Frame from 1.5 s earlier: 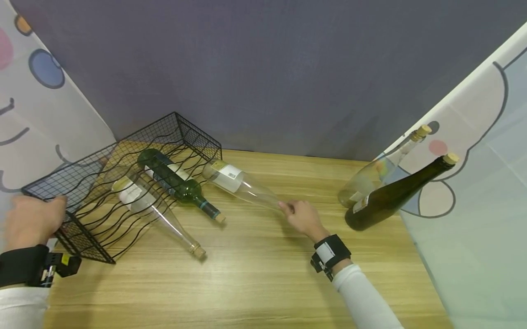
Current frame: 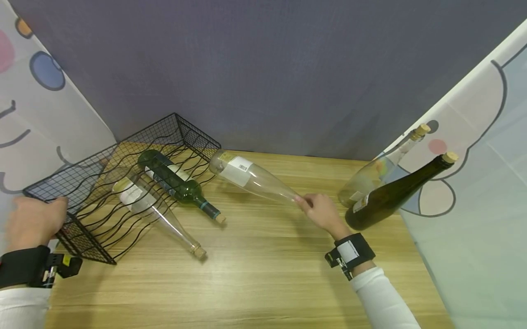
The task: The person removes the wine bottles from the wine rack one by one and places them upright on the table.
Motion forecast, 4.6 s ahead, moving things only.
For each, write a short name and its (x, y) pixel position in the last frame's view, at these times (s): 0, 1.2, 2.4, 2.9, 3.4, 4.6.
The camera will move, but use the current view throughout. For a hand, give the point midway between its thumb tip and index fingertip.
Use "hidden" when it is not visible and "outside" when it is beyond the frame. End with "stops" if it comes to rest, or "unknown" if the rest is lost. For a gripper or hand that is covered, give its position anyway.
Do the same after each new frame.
clear glass bottle with cork and white label: (256, 179) (262, 159) (273, 159) (278, 165) (278, 170) (279, 174)
right hand: (297, 205) (302, 188) (307, 189) (310, 193) (310, 196) (310, 198)

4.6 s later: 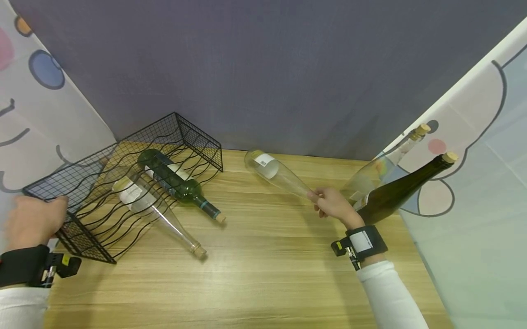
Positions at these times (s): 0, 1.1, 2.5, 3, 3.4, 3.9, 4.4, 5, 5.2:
clear glass bottle with cork and white label: (279, 174) (294, 171) (290, 176) (289, 177) (289, 177) (288, 178) (291, 179) (296, 179) (299, 180)
right hand: (310, 198) (346, 156) (305, 169) unknown

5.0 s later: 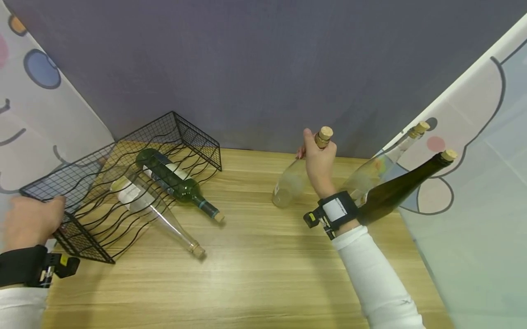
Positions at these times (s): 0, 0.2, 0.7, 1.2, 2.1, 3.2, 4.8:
clear glass bottle with cork and white label: (295, 178) (298, 179) (304, 178) (307, 181) (320, 185) (342, 199) (375, 215)
right hand: (306, 138) (308, 136) (316, 137) (322, 141) (339, 145) (368, 160) (412, 184)

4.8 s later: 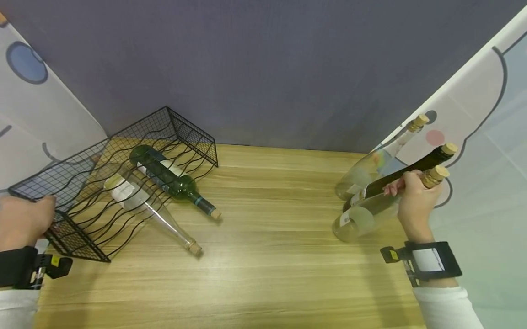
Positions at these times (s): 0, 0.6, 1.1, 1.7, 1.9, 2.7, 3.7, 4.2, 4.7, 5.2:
right hand: (411, 180) (418, 180) (418, 176) (456, 163) (486, 151) (350, 91) (247, 114) (219, 147) (206, 182) (201, 201)

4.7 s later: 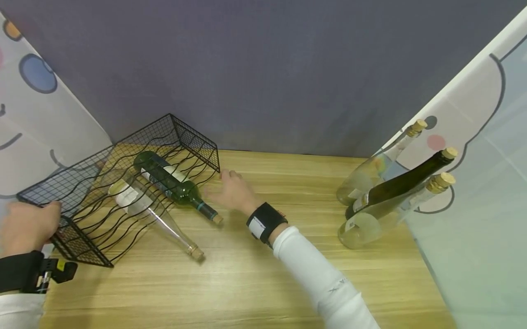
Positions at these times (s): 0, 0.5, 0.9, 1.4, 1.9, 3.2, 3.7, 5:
green wine bottle with dark label: (172, 184) (172, 184) (172, 183) (173, 183) (175, 185) (180, 188) (182, 189) (194, 195)
right hand: (208, 187) (204, 206) (201, 207) (201, 210) (200, 211) (208, 211) (209, 210) (224, 219)

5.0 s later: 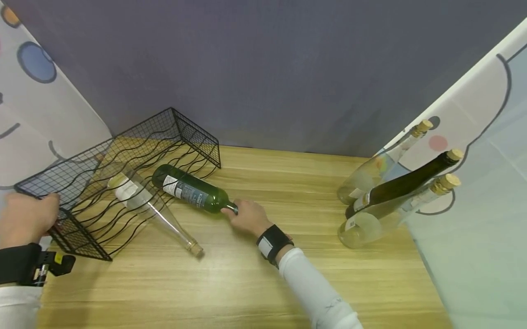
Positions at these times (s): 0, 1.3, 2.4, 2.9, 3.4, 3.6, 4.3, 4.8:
green wine bottle with dark label: (194, 191) (203, 192) (209, 195) (215, 195) (220, 195) (224, 194) (236, 192) (242, 185)
right hand: (225, 216) (237, 213) (241, 209) (248, 210) (254, 211) (258, 211) (271, 209) (277, 205)

